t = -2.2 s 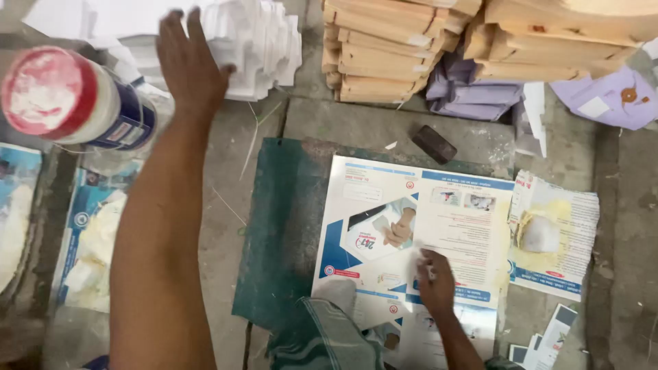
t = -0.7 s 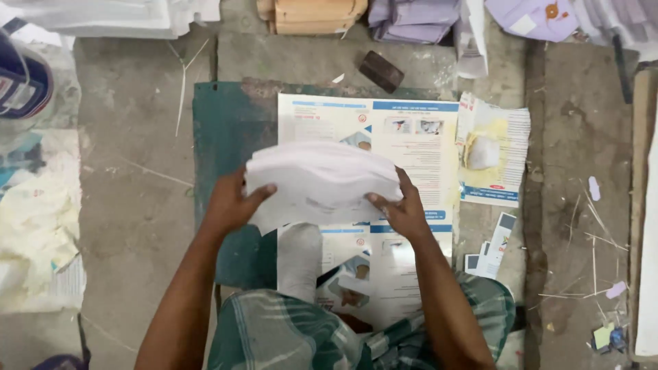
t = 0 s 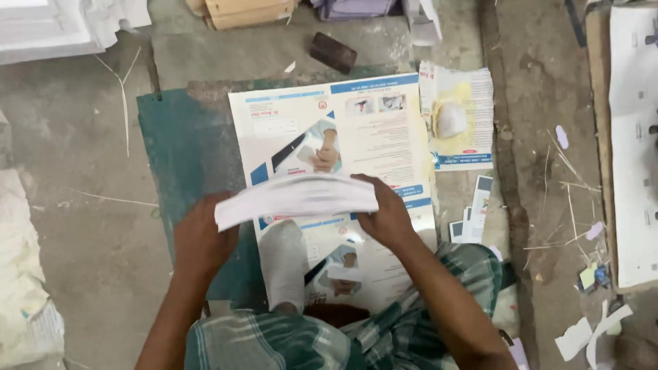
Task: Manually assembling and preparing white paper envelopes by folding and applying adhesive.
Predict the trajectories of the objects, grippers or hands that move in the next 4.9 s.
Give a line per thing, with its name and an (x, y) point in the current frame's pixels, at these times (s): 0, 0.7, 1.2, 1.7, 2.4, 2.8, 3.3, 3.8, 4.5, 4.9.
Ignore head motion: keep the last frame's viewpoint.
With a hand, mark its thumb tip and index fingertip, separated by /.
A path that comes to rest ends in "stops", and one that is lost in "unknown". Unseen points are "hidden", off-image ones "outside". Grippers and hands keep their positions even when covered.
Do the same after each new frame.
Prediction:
stack of white window envelope blanks: (297, 196) (292, 198) (302, 203) (290, 172) (278, 195) stops
left hand: (241, 210)/(228, 193) (252, 200)/(237, 183) (261, 208)/(265, 193) (268, 193)/(261, 192) (287, 219)/(272, 193) (312, 205)/(303, 174) (308, 200)/(279, 173) (291, 200)/(286, 182) (290, 194)/(278, 185) (294, 196)/(282, 190)
right hand: (351, 195)/(355, 168) (338, 211)/(349, 180) (341, 218)/(344, 192) (325, 199)/(329, 196) (321, 228)/(335, 228) (326, 239)/(340, 248) (316, 257)/(312, 251) (314, 257)/(312, 252) (317, 261)/(313, 253) (317, 262)/(315, 254)

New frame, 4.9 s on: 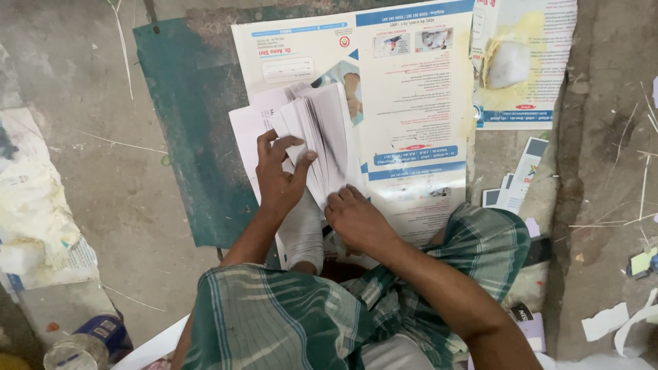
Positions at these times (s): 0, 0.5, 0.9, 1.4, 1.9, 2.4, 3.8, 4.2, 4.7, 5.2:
left hand: (313, 152)/(301, 143) (307, 152)/(307, 144) (310, 153)/(311, 144) (322, 152)/(312, 146) (317, 148)/(311, 146) (319, 150)/(311, 145) (310, 147)/(313, 134) (311, 144)/(315, 136) (323, 145)/(314, 138) (317, 135)/(310, 127)
right hand: (339, 223)/(338, 214) (342, 231)/(335, 213) (342, 230)/(336, 212) (350, 243)/(337, 216) (352, 239)/(340, 219) (341, 223)/(341, 219) (350, 213)/(348, 209) (347, 213)/(346, 207) (346, 214)/(344, 209) (348, 208)/(346, 203)

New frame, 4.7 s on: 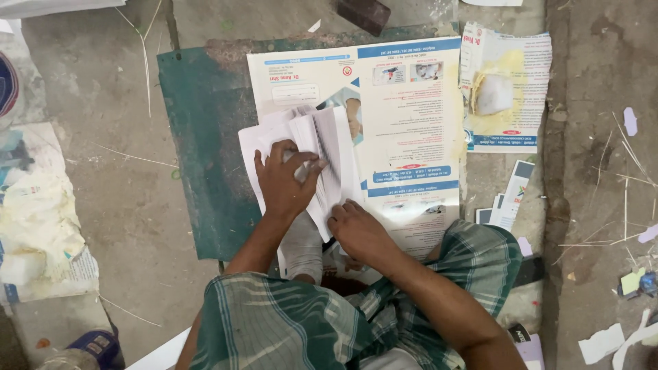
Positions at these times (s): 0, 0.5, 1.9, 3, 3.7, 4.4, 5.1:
left hand: (322, 165)/(315, 159) (318, 156)/(311, 149) (320, 164)/(313, 147) (315, 164)/(297, 130) (320, 161)/(313, 158) (317, 159)/(316, 150) (319, 155)/(311, 132)
right hand: (342, 232)/(340, 228) (344, 227)/(342, 222) (343, 238)/(339, 228) (353, 213)/(369, 217) (346, 225)/(343, 223) stops

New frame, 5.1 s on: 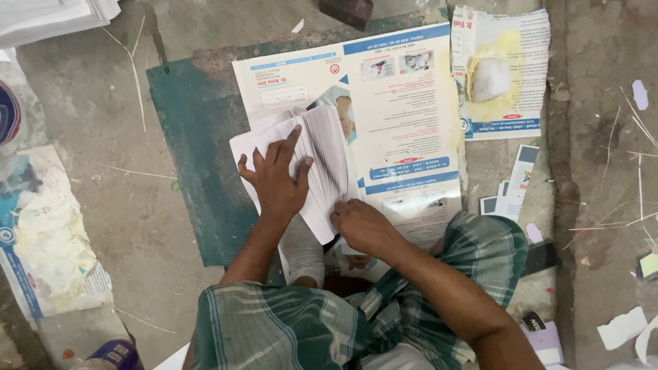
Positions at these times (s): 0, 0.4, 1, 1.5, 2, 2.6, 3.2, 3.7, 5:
stack of white window envelope blanks: (294, 168) (294, 167) (296, 167) (296, 169) (297, 175) (361, 109) (360, 106) (358, 115) (305, 159)
stack of white window envelope blanks: hidden hidden hidden hidden hidden (277, 167) (219, 141) (80, 132) (95, 118)
left hand: (310, 157)/(300, 134) (314, 161)/(306, 160) (314, 165)/(311, 156) (321, 164)/(310, 164) (317, 184)/(300, 152) (266, 178)/(224, 168) (191, 158)/(171, 159) (77, 154)/(64, 191) (262, 161)/(235, 131)
right hand: (349, 226)/(343, 223) (348, 226)/(344, 223) (346, 227)/(342, 224) (346, 227)/(343, 225) (350, 171)/(342, 162) (385, 129)/(393, 115) (383, 126)/(393, 114) (384, 132)/(399, 121) unknown

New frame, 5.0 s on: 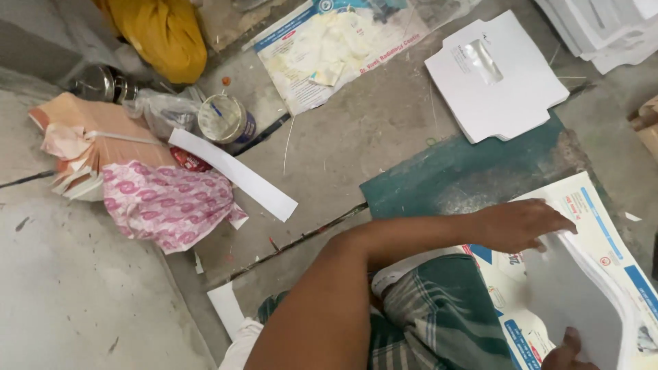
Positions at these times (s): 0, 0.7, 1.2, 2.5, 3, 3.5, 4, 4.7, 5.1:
stack of white window envelope blanks: (581, 296) (558, 314) (568, 309) (492, 294) (486, 294) (500, 285) (502, 281) (490, 269) (495, 276)
left hand: (543, 250)/(575, 224) (508, 265)/(535, 241) (511, 245)/(527, 240) (444, 262)/(493, 221) (433, 245)/(485, 242) (459, 242)/(458, 218) (481, 256)/(499, 225) (506, 307)/(486, 291) (477, 324)/(516, 331)

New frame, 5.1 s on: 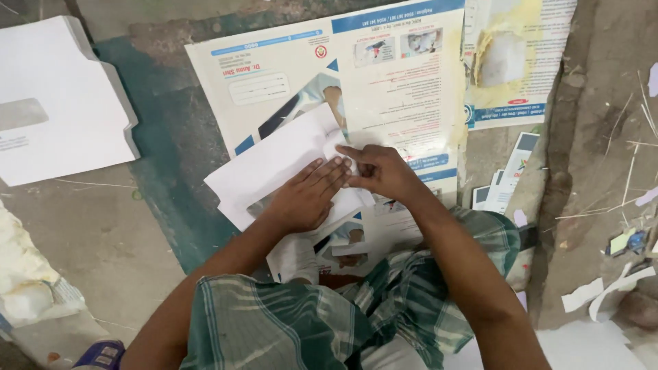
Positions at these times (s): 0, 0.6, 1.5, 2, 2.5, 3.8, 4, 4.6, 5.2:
stack of white window envelope blanks: (288, 177) (290, 191) (303, 188) (283, 169) (335, 135) (321, 127) (316, 122) (297, 133) (297, 159)
left hand: (331, 206)/(346, 174) (339, 208)/(354, 183) (347, 204)/(356, 177) (361, 185)/(371, 131) (303, 129)/(299, 120) (258, 147)/(242, 125) (257, 148)/(239, 129) (252, 157)/(236, 143) (243, 175)/(225, 165)
right hand: (348, 187)/(339, 147) (406, 121)/(387, 140) (395, 137)/(359, 116) (379, 142)/(385, 129) (399, 168)/(398, 132) (386, 132)/(392, 106) (379, 130)/(386, 108) (352, 147)/(361, 124) (358, 155)/(363, 147)

